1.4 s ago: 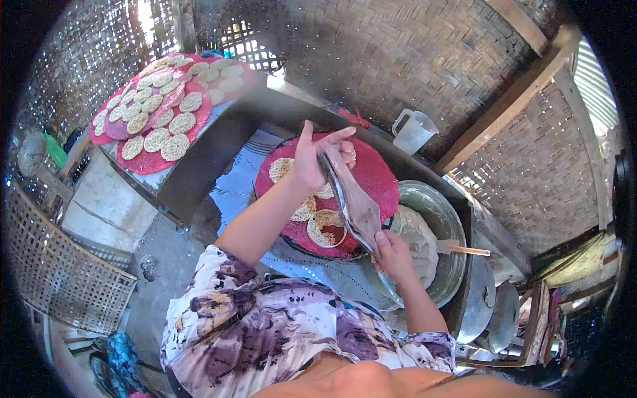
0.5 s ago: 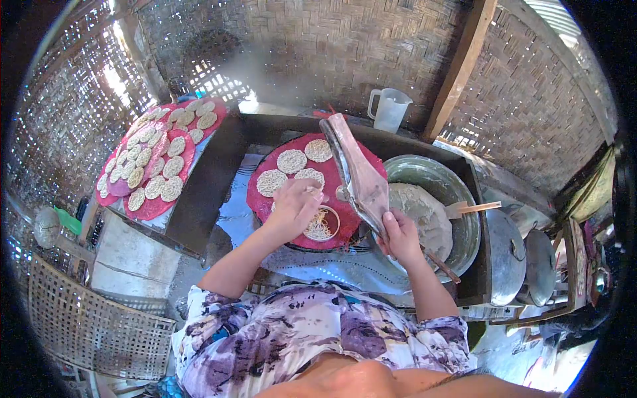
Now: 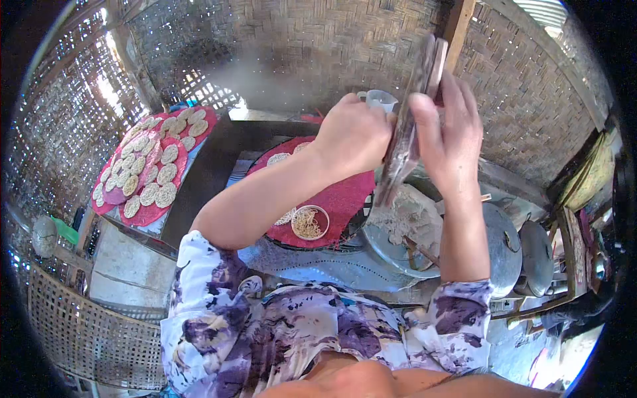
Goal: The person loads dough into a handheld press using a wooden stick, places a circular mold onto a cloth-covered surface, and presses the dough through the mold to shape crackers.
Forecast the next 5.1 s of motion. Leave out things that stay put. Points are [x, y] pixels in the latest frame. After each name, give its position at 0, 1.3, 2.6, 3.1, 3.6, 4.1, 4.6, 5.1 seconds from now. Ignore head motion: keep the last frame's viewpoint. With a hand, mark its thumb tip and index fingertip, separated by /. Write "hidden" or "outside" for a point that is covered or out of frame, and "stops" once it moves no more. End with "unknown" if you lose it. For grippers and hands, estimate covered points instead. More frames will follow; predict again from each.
dark metal dough press barrel with handles: [400, 129] [352, 154] [304, 161] [302, 159] [307, 166] [383, 200] [386, 205] [364, 176]
wooden press plunger with white piston: [420, 114] [432, 174] [369, 185] [364, 182] [370, 191] [365, 219] [360, 240] [375, 222]
dark wooden-handled dough stick: [423, 252] hidden [459, 247] [454, 255] [447, 259] [452, 217] [466, 185] [461, 183]
left hand: [386, 137]/[379, 133] [382, 173]/[376, 153] [327, 174]/[320, 144] [324, 178]/[314, 148] [338, 177]/[328, 158] [386, 207]/[387, 182] [394, 208]/[392, 190] [373, 173]/[377, 170]
right hand: [414, 102]/[432, 80] [453, 205]/[462, 187] [456, 245]/[457, 243] [457, 256]/[457, 254] [451, 252]/[454, 252] [466, 220]/[452, 221] [437, 202]/[435, 187] [469, 201]/[474, 195]

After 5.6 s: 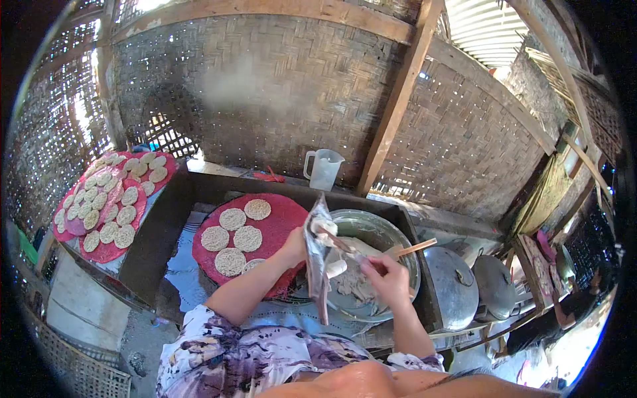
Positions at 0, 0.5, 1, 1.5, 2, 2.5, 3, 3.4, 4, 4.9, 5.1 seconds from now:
dark metal dough press barrel with handles: [317, 241] [317, 229] [318, 224] [316, 228] [340, 254] [317, 233] [330, 235] [335, 235] [250, 199] [241, 250] [237, 244]
wooden press plunger with white piston: [326, 279] [326, 272] [324, 268] [321, 270] [318, 285] [320, 274] [336, 273] [336, 276] [296, 248] [305, 236] [273, 229]
dark wooden-handled dough stick: [358, 259] [360, 257] [362, 257] [375, 256] [412, 239] [393, 230] [371, 247] [376, 250] [400, 296] hidden hidden
left hand: [320, 235]/[327, 229] [318, 222]/[326, 220] [322, 222]/[329, 220] [324, 221]/[331, 217] [348, 256]/[344, 244] [326, 230]/[330, 225] [327, 219]/[335, 219] [334, 232]/[337, 225] [269, 210]/[271, 203] [256, 267]/[265, 244] [248, 265]/[252, 244]
right hand: [365, 265]/[370, 260] [363, 263]/[369, 257] [365, 261]/[371, 257] [377, 262]/[379, 257] [386, 247]/[394, 244] [396, 240]/[401, 230] [371, 253]/[376, 246] [371, 252]/[377, 247] [388, 286]/[395, 286] [304, 247]/[292, 226] [269, 262]/[278, 203]

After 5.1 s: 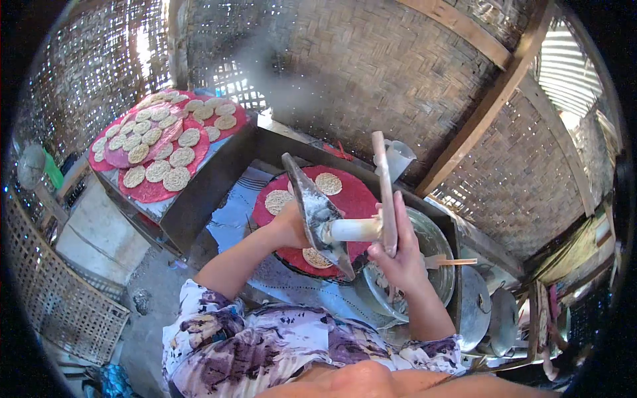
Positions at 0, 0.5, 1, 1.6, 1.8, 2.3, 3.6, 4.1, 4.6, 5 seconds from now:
dark metal dough press barrel with handles: [318, 219] [319, 213] [319, 211] [315, 219] [314, 219] [321, 231] [269, 220] [271, 221] stops
wooden press plunger with white piston: [382, 219] [339, 210] [350, 201] [337, 212] [335, 211] [345, 226] [246, 199] [249, 203] stops
white ring mold: [318, 254] [318, 254] [318, 254] [318, 254] [318, 254] [318, 254] [323, 245] [325, 240] [345, 213] [344, 218]
left hand: [326, 243]/[333, 222] [332, 244]/[337, 218] [291, 175]/[331, 126] [272, 154]/[288, 169] [272, 155]/[285, 171] [285, 170]/[297, 188] [286, 204]/[287, 199] [282, 205]/[282, 200] stops
right hand: [366, 249]/[396, 195] [334, 258]/[346, 214] [390, 255]/[355, 250] [361, 238]/[349, 248] [356, 236]/[348, 244] [367, 254]/[361, 261] [340, 243]/[344, 246] [340, 242]/[345, 244] [360, 224]/[363, 227] [358, 229]/[363, 231]

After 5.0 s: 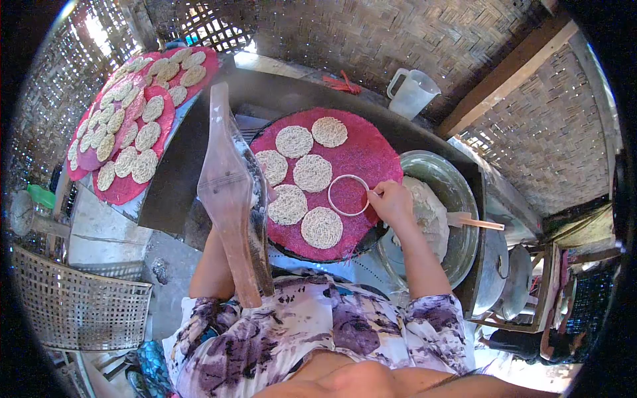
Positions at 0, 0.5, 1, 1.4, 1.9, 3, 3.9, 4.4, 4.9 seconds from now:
dark metal dough press barrel with handles: [258, 202] [257, 200] [263, 201] [309, 188] [319, 203] [327, 193] [327, 210] [297, 173] [267, 195]
wooden press plunger with white piston: [226, 186] [225, 187] [231, 188] [344, 189] [348, 192] [346, 184] [344, 201] [321, 168] [239, 184]
white ring mold: [348, 195] [309, 220] [309, 220] [309, 220] [309, 220] [309, 220] [309, 220] [309, 220] [319, 211]
left hand: [264, 184]/[263, 174] [267, 184]/[265, 173] [269, 186]/[266, 175] [318, 197]/[313, 175] [248, 99]/[299, 93] [262, 113]/[292, 116] [268, 122]/[296, 131] [322, 179]/[316, 157] [252, 176]/[255, 184]
right hand: [370, 194]/[376, 196] [406, 183]/[410, 186] [382, 230]/[372, 235] [376, 246]/[342, 242] [380, 205]/[352, 221] [369, 199]/[375, 224] [368, 218]/[373, 240] [353, 190]/[343, 202] [340, 205]/[346, 205]

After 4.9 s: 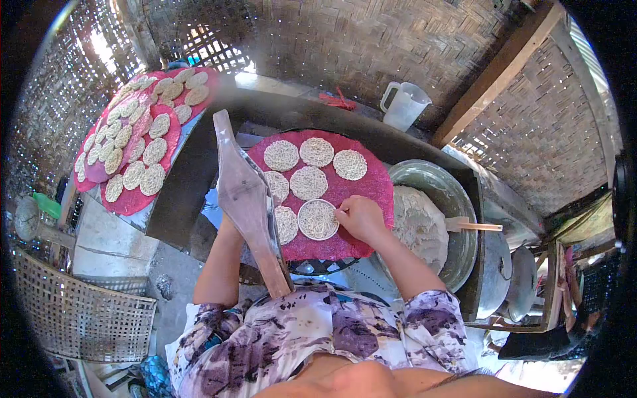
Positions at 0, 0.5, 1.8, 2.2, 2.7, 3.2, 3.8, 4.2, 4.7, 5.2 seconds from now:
dark metal dough press barrel with handles: [269, 204] [270, 204] [277, 190] [446, 215] [423, 225] [421, 238] [369, 230] [351, 232] [360, 237] [341, 217]
wooden press plunger with white piston: [243, 194] [245, 192] [299, 188] [487, 192] [513, 274] [469, 241] [424, 242] [415, 242] [420, 253] [385, 249]
dark wooden-handled dough stick: [434, 279] [434, 279] [434, 279] [434, 279] [434, 279] [426, 269] [468, 263] [461, 267] [468, 266] [461, 271]
white ring mold: [318, 220] [353, 198] [346, 196] stops
left hand: [254, 186]/[258, 195] [263, 186]/[262, 197] [310, 198]/[301, 182] [408, 221]/[417, 206] [426, 241]/[439, 220] [442, 248]/[436, 225] [384, 258]/[385, 205] [374, 255]/[375, 209] [386, 255]/[386, 226] [362, 216]/[363, 204]
right hand: [338, 213]/[344, 213] [371, 195]/[378, 198] [368, 175]/[377, 153] [441, 240]/[465, 225] [541, 277]/[554, 272] [428, 280]/[429, 275] [464, 267]/[463, 264] [455, 272]/[454, 271] [467, 272]/[465, 271] [468, 275]/[468, 270]

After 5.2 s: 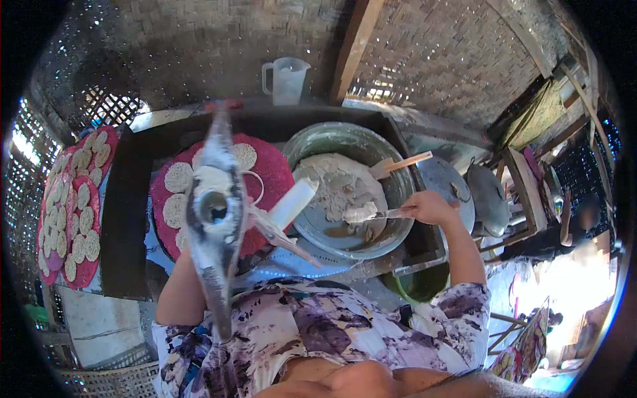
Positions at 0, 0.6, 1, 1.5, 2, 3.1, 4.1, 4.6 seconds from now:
dark metal dough press barrel with handles: [215, 211] [310, 198] [299, 196] [316, 196] [285, 178] [280, 181] [294, 169] [299, 175]
wooden press plunger with white piston: [274, 224] [285, 233] [291, 238] [302, 236] [297, 226] [290, 227] [320, 219] [320, 219]
dark wooden-handled dough stick: [398, 213] [399, 174] [398, 192] [419, 180] [413, 163] [416, 157] [334, 184] [374, 180]
left hand: [233, 201]/[233, 190] [320, 208]/[318, 174] [305, 188]/[301, 171] [320, 194]/[313, 170] [296, 168]/[303, 162] [293, 174]/[299, 163] [290, 139]/[308, 141] [290, 149]/[308, 142]
right hand: [405, 215]/[405, 210] [423, 179]/[415, 162] [363, 207]/[352, 192] [402, 189]/[400, 178] [416, 168]/[423, 154] [421, 159]/[425, 144] [347, 195]/[350, 184] [380, 191]/[388, 181]

